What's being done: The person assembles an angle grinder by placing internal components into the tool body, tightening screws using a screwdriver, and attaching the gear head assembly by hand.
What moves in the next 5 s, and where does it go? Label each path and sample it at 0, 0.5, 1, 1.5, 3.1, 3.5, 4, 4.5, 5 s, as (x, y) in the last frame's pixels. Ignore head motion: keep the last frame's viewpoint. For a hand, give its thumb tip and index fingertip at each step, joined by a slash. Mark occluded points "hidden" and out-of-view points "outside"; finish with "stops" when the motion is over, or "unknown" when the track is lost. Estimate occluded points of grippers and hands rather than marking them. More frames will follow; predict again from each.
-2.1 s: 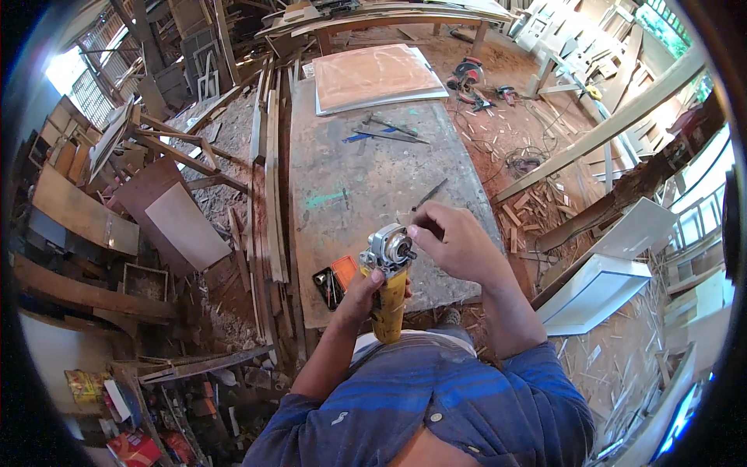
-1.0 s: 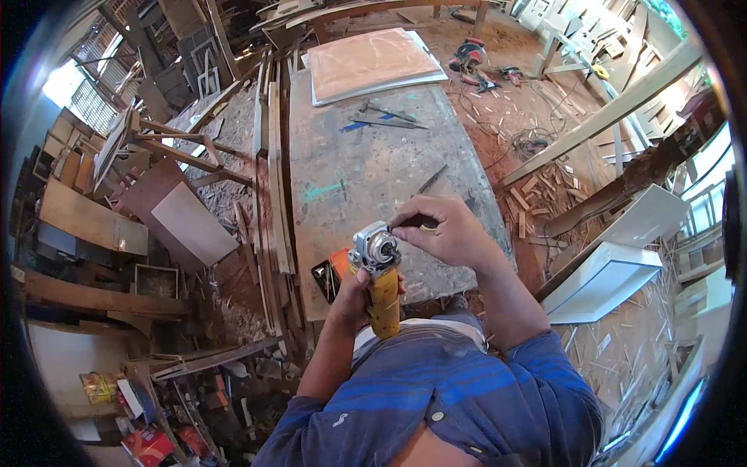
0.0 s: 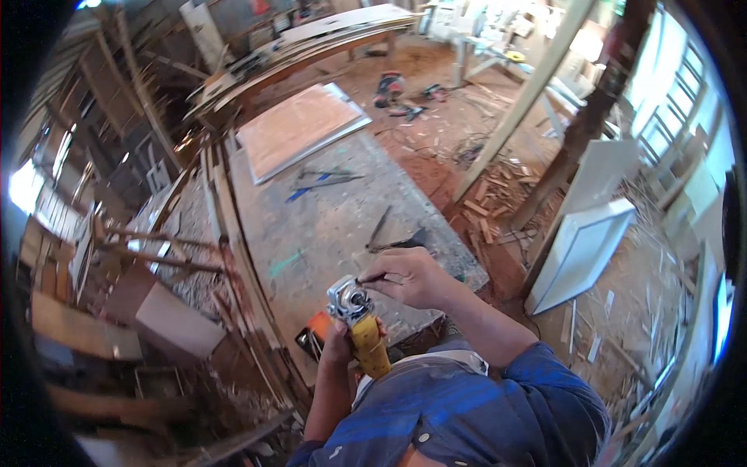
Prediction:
yellow angle grinder: (362, 329) (413, 323) (440, 329) (525, 335) (576, 361) (572, 361) (565, 365) (567, 362) (559, 359)
left hand: (334, 319)/(373, 307) (398, 311)/(425, 307) (439, 322)/(451, 309) (522, 324)/(528, 313) (583, 349)/(582, 339) (582, 347)/(581, 338) (572, 352)/(572, 341) (575, 350)/(573, 342) (566, 347)/(566, 334)
right hand: (370, 287)/(367, 278) (450, 288)/(453, 280) (489, 296)/(490, 293) (589, 355)/(590, 347) (591, 394)/(594, 390) (595, 394)/(597, 389) (589, 400)/(591, 393) (589, 395)/(592, 388) (584, 393)/(587, 385)

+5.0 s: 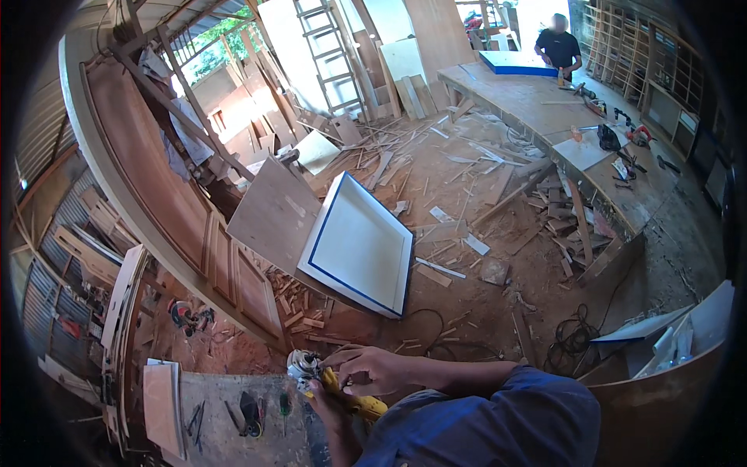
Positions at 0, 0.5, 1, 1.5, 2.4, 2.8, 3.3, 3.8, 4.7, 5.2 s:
yellow angle grinder: (331, 384) (328, 388) (327, 394) (330, 390) (322, 397) (306, 414) (271, 436) (238, 457) (229, 460) (255, 449)
small dark screw: hidden hidden hidden (308, 352) (286, 368) (265, 389) (228, 417) (196, 442) (191, 445) hidden
left hand: (306, 383)/(317, 365) (304, 389)/(316, 371) (302, 393)/(313, 376) (311, 395)/(321, 374) (310, 407)/(312, 374) (296, 425)/(297, 390) (258, 448)/(265, 416) outside/(238, 440) outside/(226, 447) (236, 461)/(248, 437)
right hand: (349, 391)/(345, 385) (343, 395)/(340, 389) (341, 401)/(337, 395) (316, 355)/(313, 349) (295, 365)/(290, 361) (273, 387)/(267, 384) (232, 418)/(228, 412) (199, 440)/(195, 437) (192, 445)/(193, 443) (215, 438)/(219, 441)

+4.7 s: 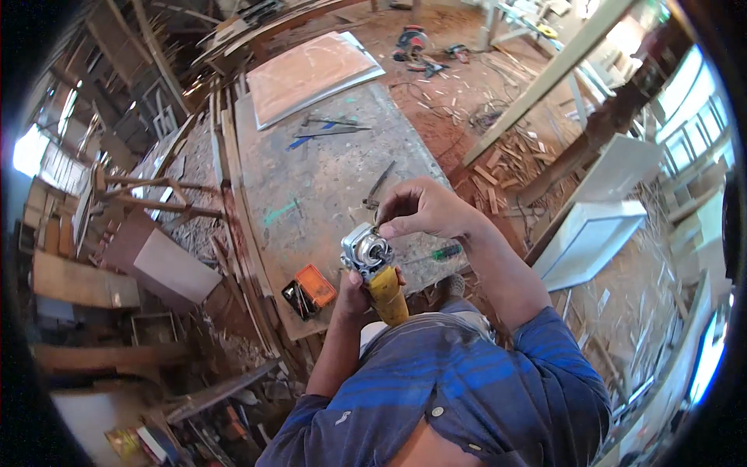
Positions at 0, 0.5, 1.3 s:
yellow angle grinder: (379, 278) (393, 268) (385, 285)
left hand: (349, 271)/(387, 250) (357, 253)/(396, 244) (398, 287)/(384, 267)
right hand: (386, 237)/(380, 225) (379, 215)/(369, 213) (408, 260)/(406, 258)

